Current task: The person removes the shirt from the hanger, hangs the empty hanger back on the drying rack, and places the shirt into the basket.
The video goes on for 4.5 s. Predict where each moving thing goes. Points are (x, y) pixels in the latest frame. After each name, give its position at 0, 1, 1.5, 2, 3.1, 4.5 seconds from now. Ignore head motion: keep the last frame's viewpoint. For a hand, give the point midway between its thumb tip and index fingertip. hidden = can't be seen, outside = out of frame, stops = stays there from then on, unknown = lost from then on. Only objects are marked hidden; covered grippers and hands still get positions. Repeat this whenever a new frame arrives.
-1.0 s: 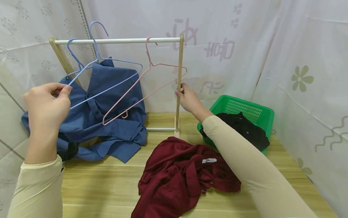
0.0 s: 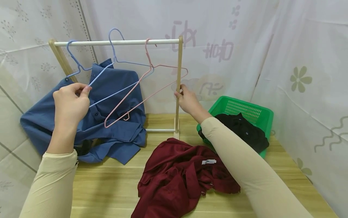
light blue hanger: (116, 78) (125, 84) (126, 86) (128, 87) stops
left hand: (92, 86) (104, 92) (103, 95) (106, 95) (108, 91) (172, 176)
right hand: (181, 91) (182, 91) (181, 91) (181, 91) (181, 92) (215, 165)

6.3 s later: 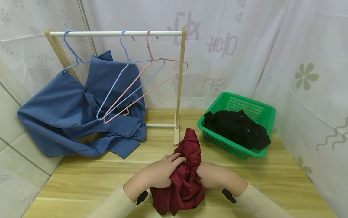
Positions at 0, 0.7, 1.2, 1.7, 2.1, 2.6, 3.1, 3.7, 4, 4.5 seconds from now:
dark red shirt: (184, 175) (185, 184) (177, 181) (174, 179) (174, 180) (171, 172) (172, 170) (177, 167) (183, 143) (207, 116)
left hand: (184, 169) (187, 176) (180, 187) (178, 180) (182, 186) (176, 179) (176, 175) (177, 168) (184, 145) (206, 119)
right hand: (199, 177) (199, 177) (192, 176) (186, 178) (184, 179) unknown

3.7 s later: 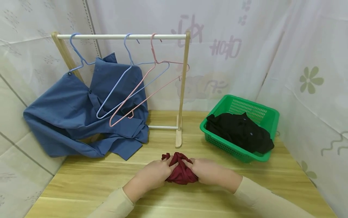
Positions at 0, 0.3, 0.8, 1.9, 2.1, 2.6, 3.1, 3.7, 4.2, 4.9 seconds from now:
dark red shirt: (180, 169) (187, 145) (214, 119) (241, 99) (243, 100) (239, 107) stops
left hand: (179, 170) (187, 147) (209, 121) (238, 101) (239, 102) (234, 110) (233, 107) (219, 111) (196, 119) (168, 135)
right hand: (194, 167) (201, 146) (226, 122) (253, 101) (254, 103) (257, 114) (253, 112) (235, 111) (217, 118) (200, 124)

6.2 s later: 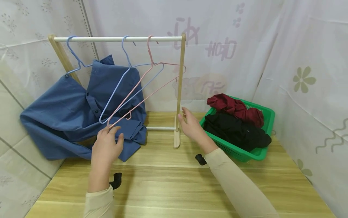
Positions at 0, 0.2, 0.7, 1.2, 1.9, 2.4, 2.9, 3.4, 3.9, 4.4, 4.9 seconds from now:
blue button-up shirt: (89, 114) (89, 114) (89, 114) (89, 114) (90, 114) (95, 114) (96, 114) (96, 114) (94, 114) stops
left hand: (126, 132) (115, 129) (83, 110) (56, 91) (59, 87) (62, 86) (65, 87) (66, 86) (65, 85) (63, 84) (62, 84)
right hand: (186, 111) (186, 108) (185, 104) stops

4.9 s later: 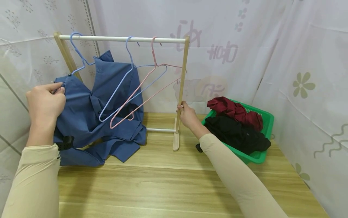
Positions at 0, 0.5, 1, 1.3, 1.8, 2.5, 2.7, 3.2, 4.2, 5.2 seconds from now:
blue button-up shirt: (94, 113) (92, 112) (91, 111) (90, 112) (90, 116) (94, 132) (94, 133) (88, 136) (87, 158) (101, 155)
blue hanger: (84, 62) (81, 60) (79, 59) (76, 61) (76, 65) (88, 86) (89, 87) (78, 89) (94, 127) (128, 132)
left hand: (65, 82) (61, 81) (59, 82) (56, 85) (53, 90) (66, 109) (68, 110) (52, 116) (59, 149) (92, 151)
right hand: (184, 106) (184, 106) (184, 106) (184, 106) (184, 106) (184, 106) (184, 106) (185, 105) (185, 105) (182, 121)

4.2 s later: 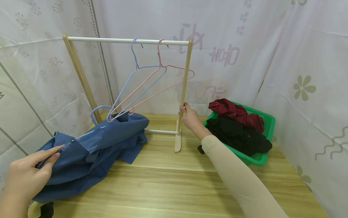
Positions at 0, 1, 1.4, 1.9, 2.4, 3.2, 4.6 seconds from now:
blue button-up shirt: (90, 157) (105, 155) (120, 154) (136, 159) (160, 156) (185, 150) (186, 156)
blue hanger: (98, 128) (130, 133) (144, 137) (160, 150) (180, 134) (206, 111) (200, 118)
left hand: (64, 149) (95, 151) (110, 151) (125, 160) (149, 147) (169, 121) (168, 131)
right hand: (187, 107) (184, 122) (177, 140) (187, 152) (218, 141) (253, 125) (231, 128)

